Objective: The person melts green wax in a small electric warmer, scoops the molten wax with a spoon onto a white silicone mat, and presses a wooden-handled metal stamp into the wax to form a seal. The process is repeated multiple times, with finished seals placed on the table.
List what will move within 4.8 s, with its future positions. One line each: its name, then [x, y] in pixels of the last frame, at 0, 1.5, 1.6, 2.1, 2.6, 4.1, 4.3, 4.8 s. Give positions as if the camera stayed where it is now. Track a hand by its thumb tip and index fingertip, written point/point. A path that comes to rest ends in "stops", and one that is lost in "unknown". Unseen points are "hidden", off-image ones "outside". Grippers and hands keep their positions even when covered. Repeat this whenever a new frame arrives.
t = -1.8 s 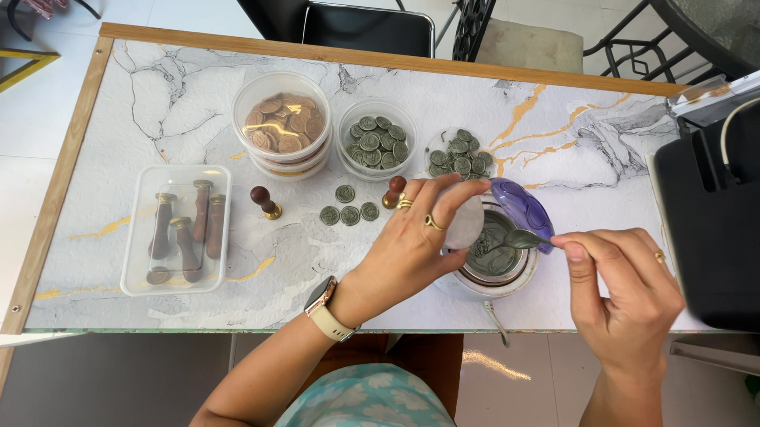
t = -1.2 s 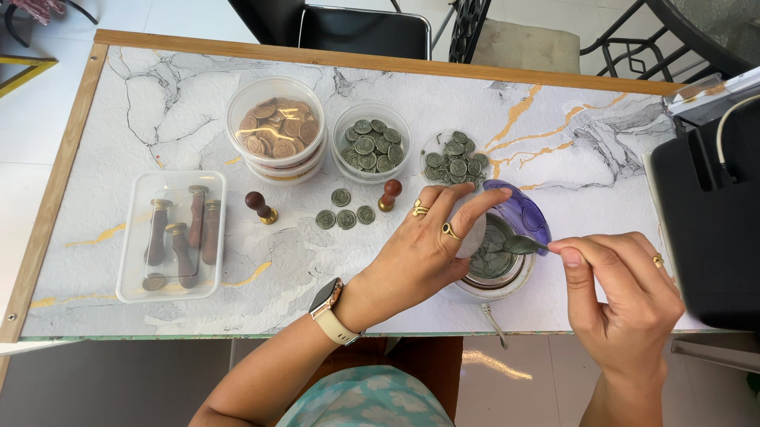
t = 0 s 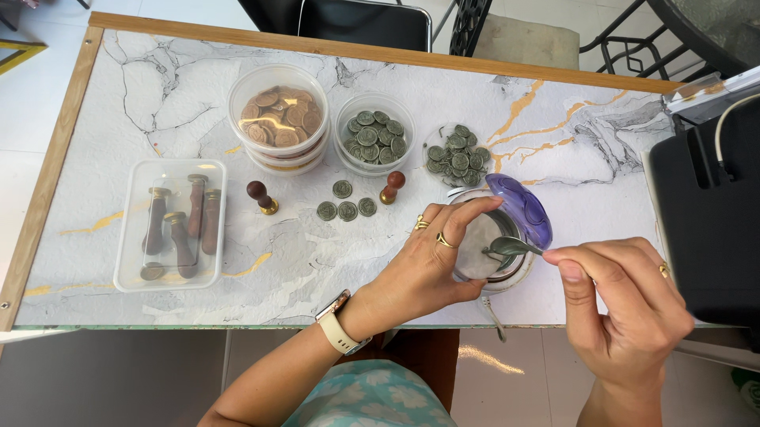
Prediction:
round white silicone mat: [477, 247] [464, 262] [462, 264] [454, 263] [456, 267] [450, 265] [453, 267] [460, 278]
wax-coated metal spoon: [519, 247] [515, 254] [509, 252] [488, 261] [502, 271] [483, 271] [494, 278] [513, 271]
left hand: [476, 280]/[493, 204] [472, 297]/[474, 218] [470, 299]/[472, 219] [466, 295]/[461, 217] [464, 302]/[462, 223] [459, 300]/[454, 218] [460, 302]/[459, 221] [468, 313]/[472, 235]
right hand: [574, 255]/[555, 253] [570, 256]/[553, 256] [564, 256]/[545, 253] [542, 267]/[526, 263] [560, 273]/[543, 271] [538, 274]/[522, 272] [553, 282]/[536, 280] [570, 271]/[552, 269]

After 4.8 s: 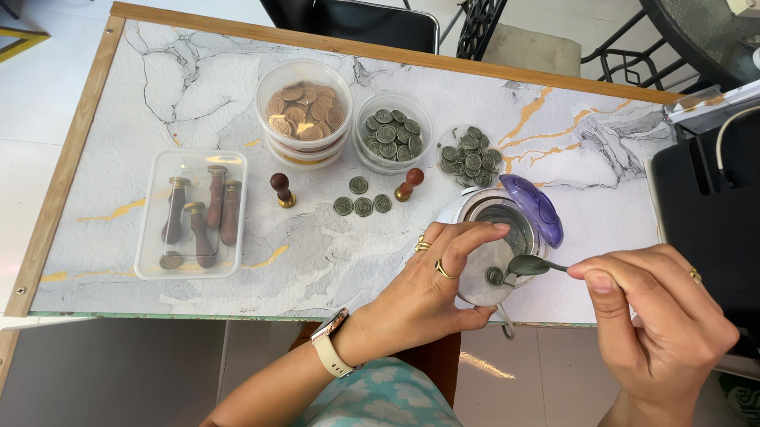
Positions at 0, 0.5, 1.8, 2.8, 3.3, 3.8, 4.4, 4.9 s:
round white silicone mat: [486, 272] [482, 268] [494, 265] [484, 249] [481, 232] [482, 226] [477, 228] [490, 225]
wax-coated metal spoon: [540, 264] [526, 249] [536, 255] [546, 252] [531, 249] [554, 232] [549, 228] [571, 233]
left hand: [491, 307]/[501, 229] [483, 305]/[496, 226] [497, 300]/[508, 225] [492, 283]/[494, 207] [490, 265]/[491, 188] [488, 259]/[494, 183] [482, 257]/[491, 187] [487, 249]/[516, 184]
right hand: [599, 264]/[579, 264] [578, 243]/[560, 247] [576, 269]/[562, 265] [599, 264]/[581, 261] [555, 229]/[541, 238] [607, 238]/[584, 241] [589, 234]/[571, 237] [632, 248]/[608, 248]

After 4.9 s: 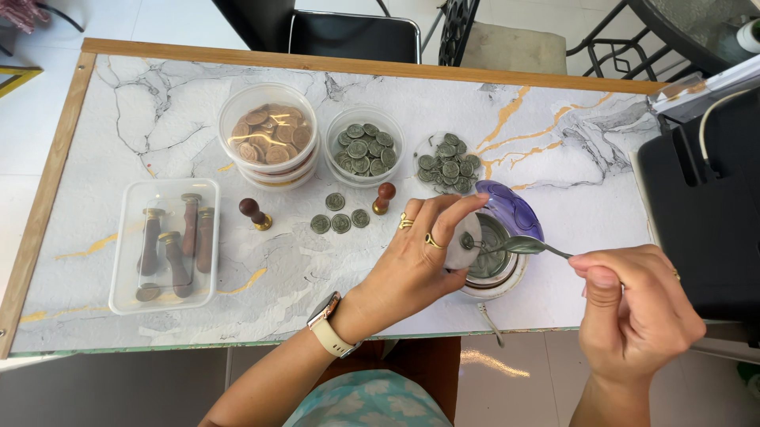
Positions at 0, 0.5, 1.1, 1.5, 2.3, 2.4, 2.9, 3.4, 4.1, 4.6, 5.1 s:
round white silicone mat: [458, 241] [469, 255] [462, 265] [453, 264] [459, 270] [459, 270] [450, 265] [453, 274] [449, 267] [454, 272] [431, 262]
wax-coated metal spoon: [537, 246] [514, 252] [515, 256] [505, 259] [506, 252] [501, 250] [494, 271] [512, 264] [481, 268] [500, 264] [508, 253]
left hand: [460, 263]/[478, 199] [476, 293]/[480, 212] [471, 304]/[465, 219] [465, 304]/[457, 216] [468, 308]/[464, 227] [467, 308]/[461, 226] [463, 303]/[451, 220] [464, 312]/[455, 230] [462, 305]/[449, 220] [467, 309]/[455, 227] [447, 300]/[423, 219]
right hand: [596, 260]/[576, 259] [574, 266]/[557, 266] [571, 260]/[552, 264] [562, 263]/[543, 266] [558, 246]/[540, 253] [551, 244]/[535, 251] [546, 270]/[528, 273] [562, 259]/[545, 267] [519, 271]/[504, 273] [537, 276]/[524, 278] [548, 268]/[536, 270]

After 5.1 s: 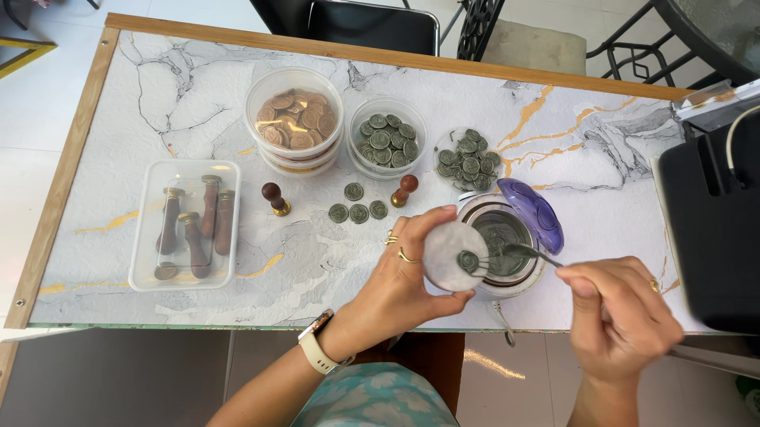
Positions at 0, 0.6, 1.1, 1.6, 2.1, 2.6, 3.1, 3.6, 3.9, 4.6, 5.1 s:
round white silicone mat: [455, 256] [384, 258] [394, 248] [392, 261] [381, 264] [383, 251] [389, 246] [391, 245] [390, 244] [388, 247] [381, 254]
wax-coated metal spoon: [531, 251] [513, 264] [513, 264] hidden hidden hidden hidden hidden hidden hidden hidden
purple translucent warmer lid: [532, 213] [532, 213] [532, 211] [496, 249] [498, 244] stops
left hand: [467, 296]/[450, 213] [403, 288]/[362, 247] [415, 281]/[359, 255] [413, 293]/[369, 247] [391, 293]/[381, 251] [395, 278]/[368, 259] [406, 276]/[362, 262] [410, 277]/[364, 254] [409, 275]/[364, 254] [408, 280]/[360, 262] [402, 287]/[346, 262]
right hand: [576, 269]/[562, 270] [567, 243]/[559, 237] [553, 207]/[546, 193] [529, 249]/[507, 235] [521, 243]/[504, 230] [528, 241]/[506, 231] [530, 243]/[509, 231] [536, 241]/[509, 230] [535, 243]/[509, 231] [528, 245]/[509, 228] [475, 287]/[495, 236]

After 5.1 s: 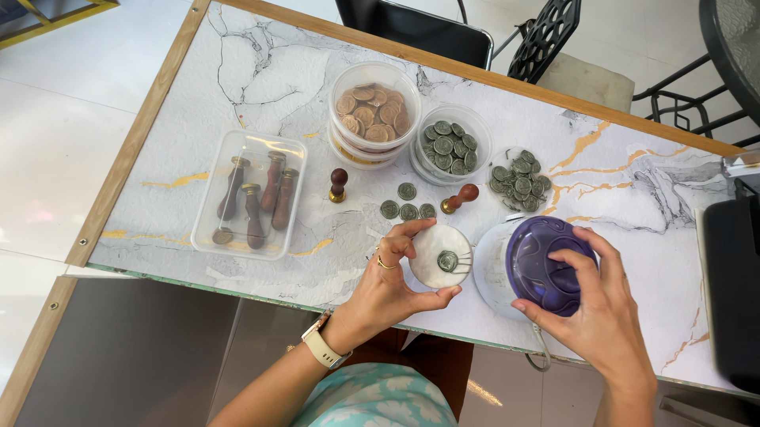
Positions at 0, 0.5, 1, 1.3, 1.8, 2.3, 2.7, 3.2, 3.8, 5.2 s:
round white silicone mat: [441, 255] [443, 254] [427, 257] stops
brass stamp with reddish-brown wooden handle: [461, 198] [461, 198] [461, 198] [461, 197] [466, 255] [448, 266] stops
left hand: [456, 291]/[409, 256] [459, 290]/[414, 255] [436, 287]/[415, 254] [431, 291]/[411, 256] [435, 293]/[422, 260] [431, 291]/[422, 260] [431, 291]/[422, 258] [431, 291]/[424, 256] [431, 290]/[423, 260] [417, 292]/[420, 264]
right hand: [521, 304]/[550, 257] [529, 313]/[554, 263] [544, 263]/[589, 222] [457, 200]/[470, 172] [460, 254]/[475, 230] [443, 268]/[449, 242] unknown

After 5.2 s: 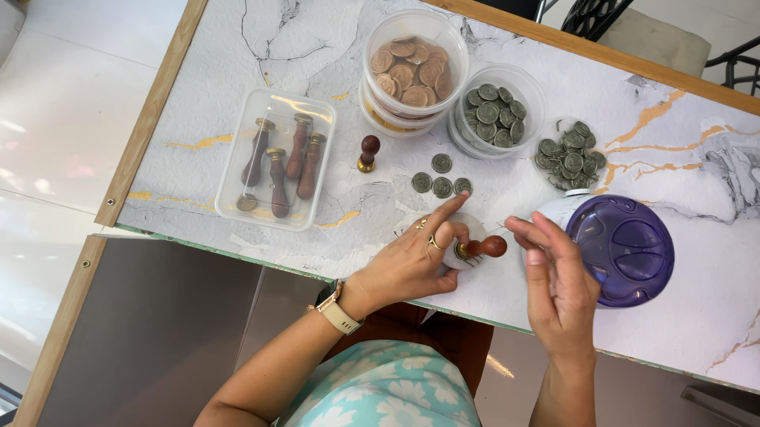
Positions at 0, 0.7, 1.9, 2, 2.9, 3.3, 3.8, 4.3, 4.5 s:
brass stamp with reddish-brown wooden handle: [481, 247] [479, 244] [479, 246] [479, 246] [489, 237] [492, 237] [518, 244] [537, 251] [541, 252]
left hand: [448, 271]/[454, 243] [453, 269]/[456, 233] [457, 270]/[451, 226] [457, 270]/[451, 226] [456, 267]/[452, 213] [450, 254]/[450, 210] [478, 260]/[450, 205] [487, 255]/[455, 206] [488, 257]/[458, 208]
right hand: [533, 254]/[537, 216] [477, 247]/[477, 224] [476, 248]/[472, 230] [475, 248]/[472, 230] [486, 238]/[500, 213] [489, 241]/[509, 209] [509, 253]/[550, 226] [531, 261]/[587, 227] [534, 262]/[595, 228]

